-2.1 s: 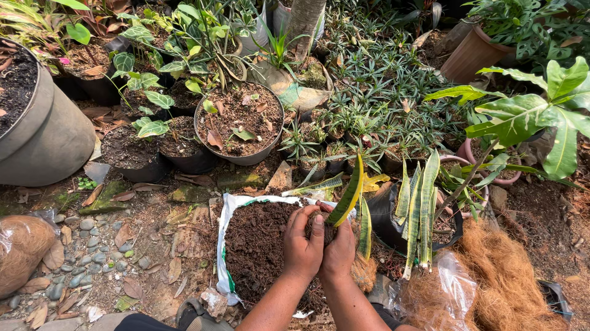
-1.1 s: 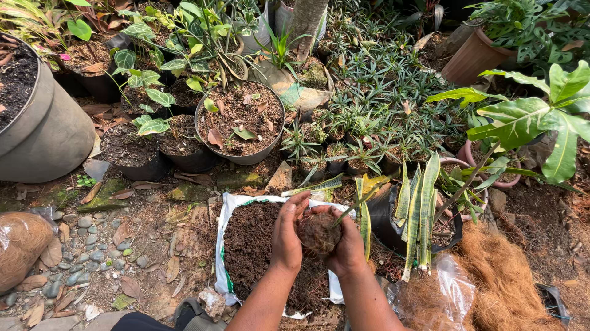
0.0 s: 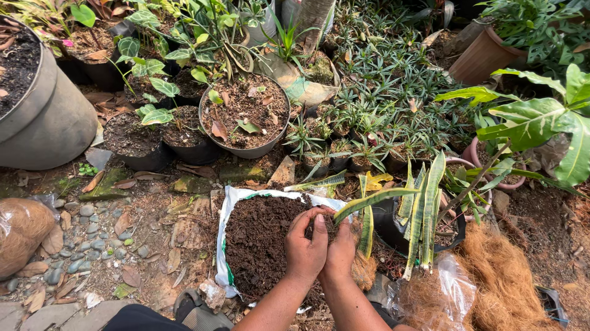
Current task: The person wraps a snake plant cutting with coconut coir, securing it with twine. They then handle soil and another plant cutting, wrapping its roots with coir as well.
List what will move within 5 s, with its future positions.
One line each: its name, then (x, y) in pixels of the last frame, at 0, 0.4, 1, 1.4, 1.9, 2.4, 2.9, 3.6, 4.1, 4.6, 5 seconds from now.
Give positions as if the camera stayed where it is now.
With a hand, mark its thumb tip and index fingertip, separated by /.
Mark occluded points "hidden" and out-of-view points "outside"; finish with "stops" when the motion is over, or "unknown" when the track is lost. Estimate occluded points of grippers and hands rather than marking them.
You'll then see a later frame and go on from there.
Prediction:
snake plant cutting with soil ball: (330, 224) (331, 222) (332, 218) (328, 224) (325, 225) (321, 228) (321, 226) (317, 227) (308, 224) (313, 220) (307, 222)
left hand: (321, 218)/(324, 214) (309, 228)/(322, 197) (312, 216)/(317, 197) (299, 215)/(320, 201) (300, 217)/(321, 196) (300, 215)/(317, 210) (290, 211)/(318, 209) (300, 212)/(318, 213) (287, 204)/(307, 201) (295, 204)/(316, 204) (288, 201)/(305, 202)
right hand: (343, 219)/(328, 210) (354, 223)/(333, 202) (324, 217)/(328, 207) (314, 226)/(321, 211) (362, 225)/(333, 200) (345, 222)/(326, 201) (347, 222)/(326, 205) (321, 221)/(316, 212) (344, 231)/(339, 199) (313, 226)/(323, 204) (318, 226)/(316, 202)

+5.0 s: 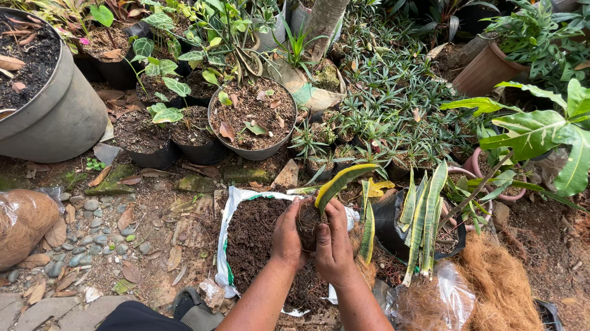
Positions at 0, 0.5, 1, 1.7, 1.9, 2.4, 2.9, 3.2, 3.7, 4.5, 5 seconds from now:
snake plant cutting with soil ball: (312, 221) (327, 222) (341, 218) (323, 227) (324, 227) (323, 233) stops
left hand: (293, 200)/(310, 202) (295, 203)/(328, 199) (295, 209)/(323, 186) (300, 202)/(319, 200) (297, 205)/(322, 203) (301, 217)/(329, 210) (300, 215)/(321, 221) (299, 223)/(318, 219) (296, 223)/(323, 205) (309, 230)/(320, 213) (314, 232)/(321, 214)
right hand: (323, 225)/(322, 201) (317, 230)/(338, 201) (331, 220)/(340, 203) (362, 220)/(342, 197) (353, 220)/(335, 201) (332, 228)/(330, 218) (347, 237)/(335, 218) (343, 235)/(328, 219) (339, 229)/(322, 219) (340, 231)/(320, 212) (346, 227)/(330, 208)

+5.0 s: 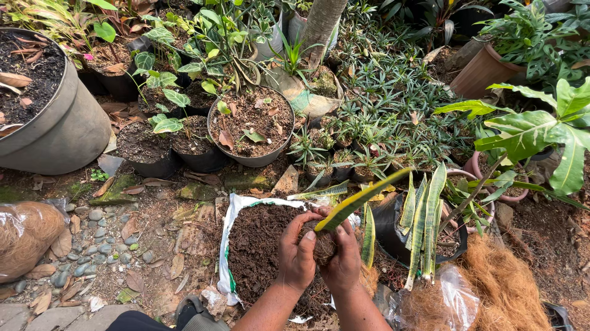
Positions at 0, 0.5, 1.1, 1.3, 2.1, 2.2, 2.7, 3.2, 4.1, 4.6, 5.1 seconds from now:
snake plant cutting with soil ball: (322, 239) (317, 235) (315, 235) (317, 234) (339, 231) (337, 232) (322, 237) (316, 229) (334, 229) (313, 227) (290, 217)
left hand: (311, 234)/(318, 217) (320, 235)/(317, 219) (302, 227)/(316, 220) (301, 224)/(318, 223) (321, 246)/(333, 199) (308, 236)/(320, 192) (317, 222)/(324, 218) (298, 213)/(313, 209) (323, 241)/(323, 204) (333, 235)/(322, 212) (255, 203)/(292, 196)
right hand: (343, 229)/(327, 210) (337, 238)/(323, 210) (319, 237)/(313, 219) (311, 234)/(312, 220) (346, 221)/(341, 206) (355, 221)/(334, 209) (366, 222)/(342, 205) (370, 230)/(353, 213) (357, 218)/(332, 212) (360, 217)/(346, 207) (274, 287)/(280, 262)

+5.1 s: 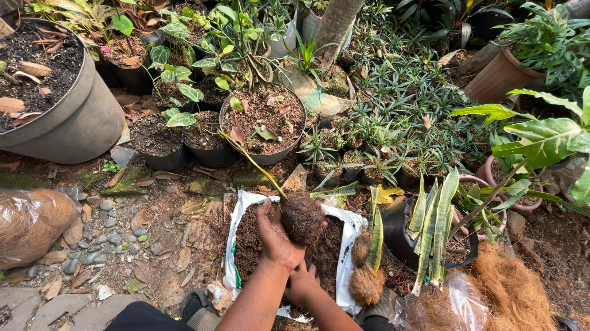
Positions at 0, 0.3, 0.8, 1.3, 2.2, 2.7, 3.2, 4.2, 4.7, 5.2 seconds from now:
snake plant cutting with soil ball: (301, 217) (303, 217) (304, 213) (310, 212) (321, 230) (318, 224) (316, 227) (328, 248) (328, 254) (332, 256)
handful of dark soil: hidden hidden (322, 255) (351, 219) hidden hidden hidden hidden hidden hidden
left hand: (267, 202)/(304, 195) (267, 202)/(301, 193) (280, 201)/(300, 192) (308, 208)/(304, 195) (341, 238)/(326, 210) (334, 232)/(326, 207) (321, 227)/(320, 204) (322, 233)/(320, 218) (319, 238)/(318, 221) (328, 256)/(328, 221)
right hand: (280, 286)/(287, 261) (286, 289)/(287, 270) (331, 241)/(323, 242) (371, 211)/(355, 200) (357, 233)/(332, 197) (343, 240)/(335, 205) (353, 235)/(337, 199) (376, 256)/(370, 222) (354, 240)/(341, 220) (351, 243)/(335, 233)

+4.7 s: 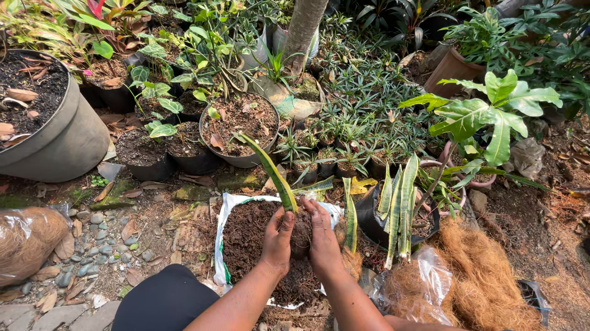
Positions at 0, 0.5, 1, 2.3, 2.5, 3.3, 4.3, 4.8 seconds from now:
snake plant cutting with soil ball: (299, 230) (301, 230) (313, 230) (370, 245) (373, 246) (362, 230) (323, 233) (303, 235)
clump of brown coconut coir: hidden hidden hidden (469, 270) (487, 271) (589, 268) (364, 225) (343, 208)
left hand: (289, 216)/(290, 205) (294, 227)/(297, 202) (308, 212)/(308, 198) (375, 239)/(376, 229) (378, 240)/(379, 232) (365, 225)/(369, 219) (323, 227)/(327, 214) (304, 239)/(314, 211)
right hand: (317, 213)/(307, 199) (317, 217)/(304, 212) (334, 209)/(318, 200) (438, 266)/(459, 266) (476, 260)/(493, 272) outside (385, 213)/(375, 191) (353, 210)/(364, 186)

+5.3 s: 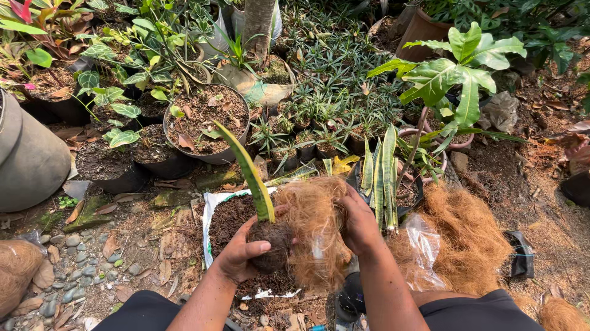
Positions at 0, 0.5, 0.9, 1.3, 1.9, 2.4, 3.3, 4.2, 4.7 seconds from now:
snake plant cutting with soil ball: (269, 244) (260, 243) (258, 224) (261, 219) (250, 216) (256, 218) (275, 223) (273, 227) (278, 226)
clump of brown coconut coir: (313, 228) (312, 223) (332, 193) (290, 214) (279, 213) (263, 229) (275, 229) (269, 236) (272, 234)
left hand: (265, 247)/(283, 211) (250, 244)/(279, 204) (256, 219)/(261, 195) (260, 215)/(254, 196) (268, 216)/(247, 195) (237, 200)/(268, 195) (230, 218)/(267, 198) (232, 222)/(267, 203) (235, 224)/(271, 204)
right hand: (340, 196)/(333, 179) (334, 212)/(320, 196) (346, 189)/(347, 178) (302, 221)/(293, 193) (290, 239)/(280, 208) (281, 234)/(281, 209) (274, 232)/(319, 212) (271, 239)/(297, 202) (266, 246)/(296, 202)

